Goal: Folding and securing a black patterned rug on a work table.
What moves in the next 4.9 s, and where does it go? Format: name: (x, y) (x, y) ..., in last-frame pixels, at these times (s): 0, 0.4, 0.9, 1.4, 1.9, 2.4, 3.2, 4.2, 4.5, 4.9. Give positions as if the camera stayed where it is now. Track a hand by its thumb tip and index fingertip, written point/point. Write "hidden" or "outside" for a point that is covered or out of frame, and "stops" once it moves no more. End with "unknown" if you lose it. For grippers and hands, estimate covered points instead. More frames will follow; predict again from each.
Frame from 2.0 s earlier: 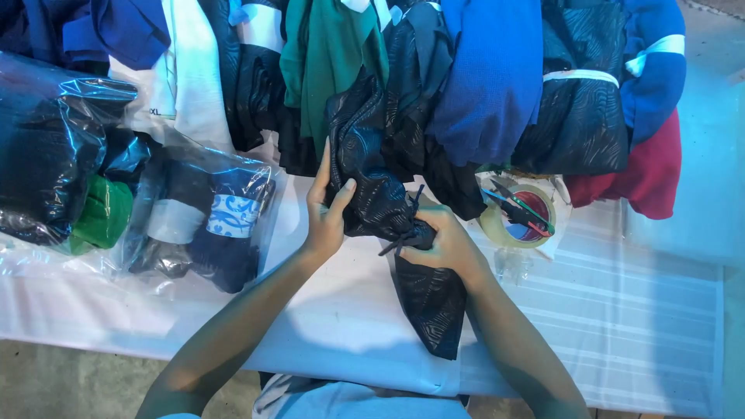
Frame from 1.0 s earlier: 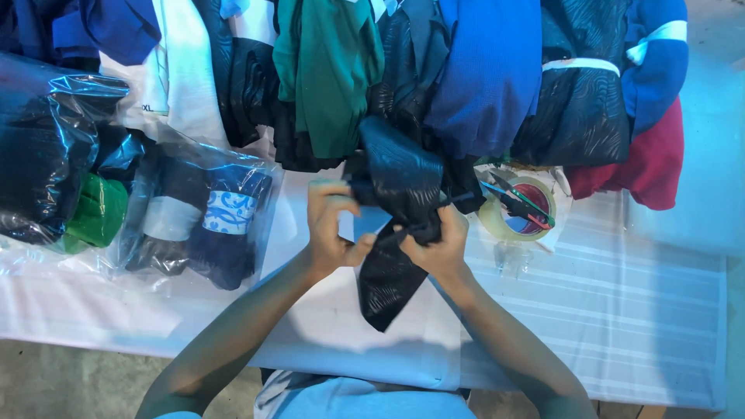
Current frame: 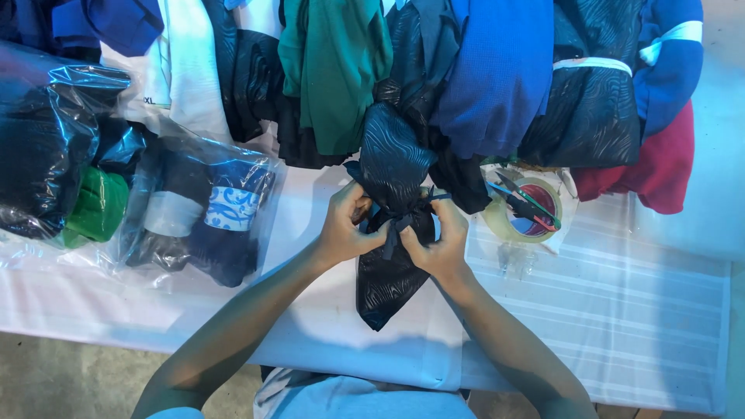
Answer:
thin black fabric tie strip: (398, 222) (400, 220) (396, 222) (398, 224) (408, 226) (403, 211) (401, 208) (392, 205) (395, 202) hidden
left hand: (390, 217)/(388, 190) (384, 218)/(386, 182) (386, 213)/(392, 184) (389, 212)/(377, 209) (395, 233)/(408, 220) (397, 213)/(397, 207) (391, 207)/(395, 213) (379, 211)/(384, 210) (398, 210)/(365, 178) (372, 199)/(375, 187)
right hand: (402, 220)/(419, 195) (430, 210)/(425, 215) (410, 212)/(406, 213) (416, 210)/(406, 209) (421, 218)/(417, 219) (417, 208)/(419, 193) (407, 205)/(408, 206) (398, 209)/(401, 202) (406, 205)/(410, 188) (415, 218)/(414, 207)

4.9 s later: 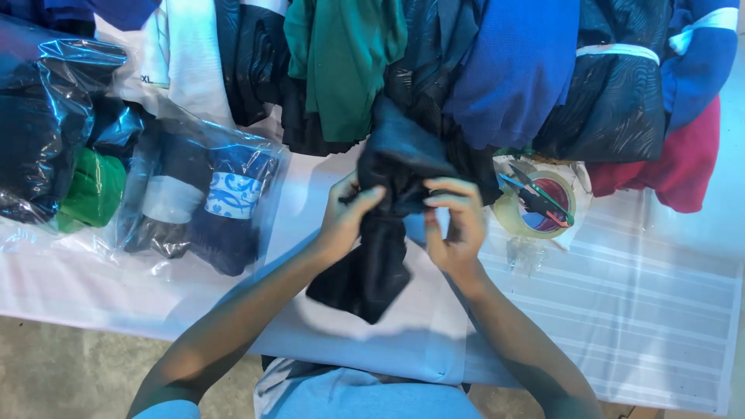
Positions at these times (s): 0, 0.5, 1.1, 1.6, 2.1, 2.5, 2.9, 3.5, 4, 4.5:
black patterned fabric: (388, 209) (406, 212) (398, 219) (377, 188) (368, 178) (390, 201) (403, 214) (415, 214) (406, 220) (405, 223)
left hand: (380, 189)/(383, 177) (383, 215)/(390, 200) (403, 182)/(411, 173) (355, 177)/(351, 144) (341, 161)/(333, 129) (362, 181)/(358, 151) (330, 143)/(284, 103) (424, 238)/(411, 209) (379, 177)/(340, 157) (396, 220)/(395, 214)
right hand: (426, 211)/(425, 199) (413, 224)/(420, 171) (410, 230)/(413, 171) (396, 242)/(382, 219) (428, 228)/(445, 225) (386, 257)/(385, 235) (405, 281)/(397, 259) (401, 227)/(429, 192) (433, 223)/(428, 211) (428, 208)/(414, 202)

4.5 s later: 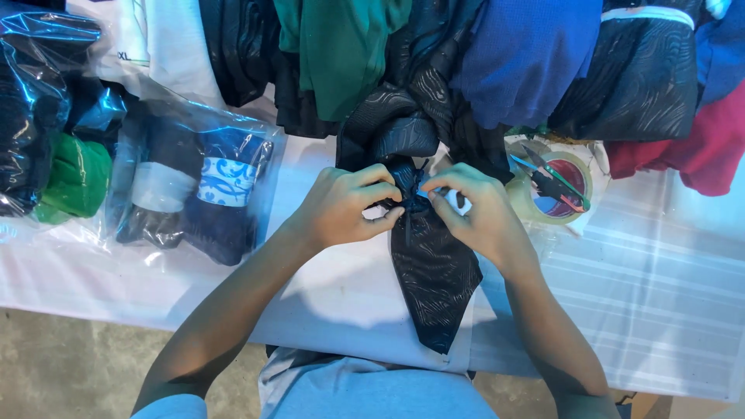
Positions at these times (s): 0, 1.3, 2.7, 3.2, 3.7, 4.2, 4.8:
thin black fabric tie strip: (412, 204) (398, 213) (401, 215) (403, 215) (404, 211) (416, 204) (416, 201)
left hand: (400, 207)/(399, 200) (386, 211)/(388, 212) (391, 207)/(391, 208) (393, 211)/(397, 206) (395, 210)/(397, 204) (404, 205)/(413, 200) (403, 208)/(416, 195)
right hand: (435, 194)/(420, 187) (411, 197)/(410, 200) (417, 210)/(419, 208) (419, 201)/(411, 205) (420, 199)/(400, 198) (419, 199)/(420, 199) (419, 202)/(417, 198)

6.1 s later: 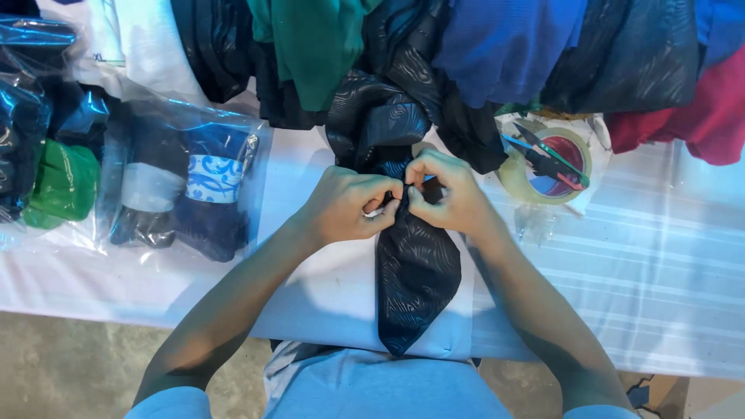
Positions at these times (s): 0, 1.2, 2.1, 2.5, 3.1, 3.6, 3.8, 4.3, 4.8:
black patterned fabric: (400, 204) (398, 198) (406, 196) (406, 196) (404, 198) (416, 179) (406, 187) (367, 175) (351, 179)
thin black fabric tie strip: (405, 189) (403, 182) (397, 181) (371, 220) (361, 220) (360, 216) (348, 231) stops
left hand: (397, 195)/(389, 205) (401, 191)/(412, 185) (372, 179)/(374, 197) (402, 192)/(372, 215) (364, 172)/(369, 177) (392, 188)/(372, 204) (372, 207)/(403, 198) (358, 169)/(355, 143) (320, 167)/(305, 157)
right hand: (412, 188)/(408, 184) (421, 168)/(408, 170) (452, 146)/(443, 150) (468, 159)/(471, 175) (391, 200)/(416, 159) (434, 170)/(432, 148) (430, 182)/(416, 160) (391, 231)/(393, 176) (421, 186)/(412, 184)

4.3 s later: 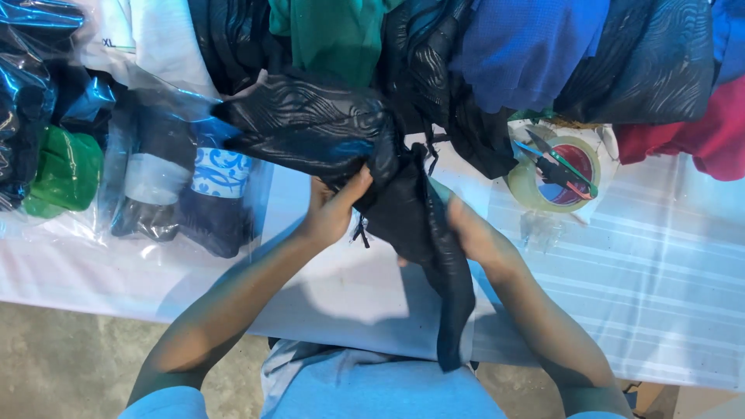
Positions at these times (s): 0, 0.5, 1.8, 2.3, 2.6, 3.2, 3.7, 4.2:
black patterned fabric: (378, 175) (362, 178) (380, 177) (387, 182) (387, 183) (390, 191) (408, 206) (399, 201)
left hand: (369, 168)/(367, 141) (331, 165)/(317, 154) (382, 158)/(379, 137) (371, 167)/(368, 134) (384, 177)/(380, 137) (365, 122)/(346, 130) (366, 131)/(337, 84) (400, 165)/(369, 157)
right hand: (403, 233)/(405, 177) (434, 188)/(424, 186) (399, 228)/(433, 176) (421, 203)/(451, 158) (405, 222)/(421, 150) (427, 222)/(414, 203) (436, 210)/(443, 194) (419, 223)/(411, 207)

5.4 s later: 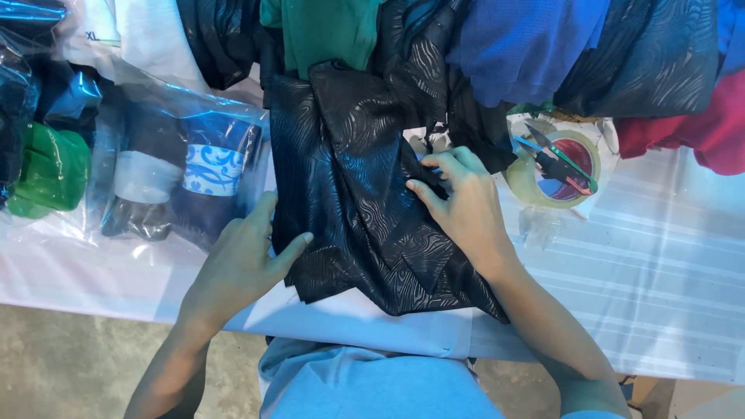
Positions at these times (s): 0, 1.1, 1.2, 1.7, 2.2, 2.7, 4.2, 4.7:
black patterned fabric: (370, 198) (366, 203) (365, 201) (351, 200) (379, 199) (396, 201) (400, 203) (393, 199)
left hand: (301, 235)/(283, 206) (318, 161)/(285, 123) (296, 170)/(261, 133) (302, 198)/(251, 144) (289, 219)/(252, 154) (289, 226)/(241, 147) (333, 216)/(340, 185) (322, 196)/(330, 193)
right hand: (411, 181)/(422, 161) (316, 267)/(308, 244) (325, 260)/(315, 239) (392, 217)/(396, 199) (474, 172)/(493, 151) (513, 148)/(541, 110) (338, 202)/(330, 198) (342, 190)/(330, 186)

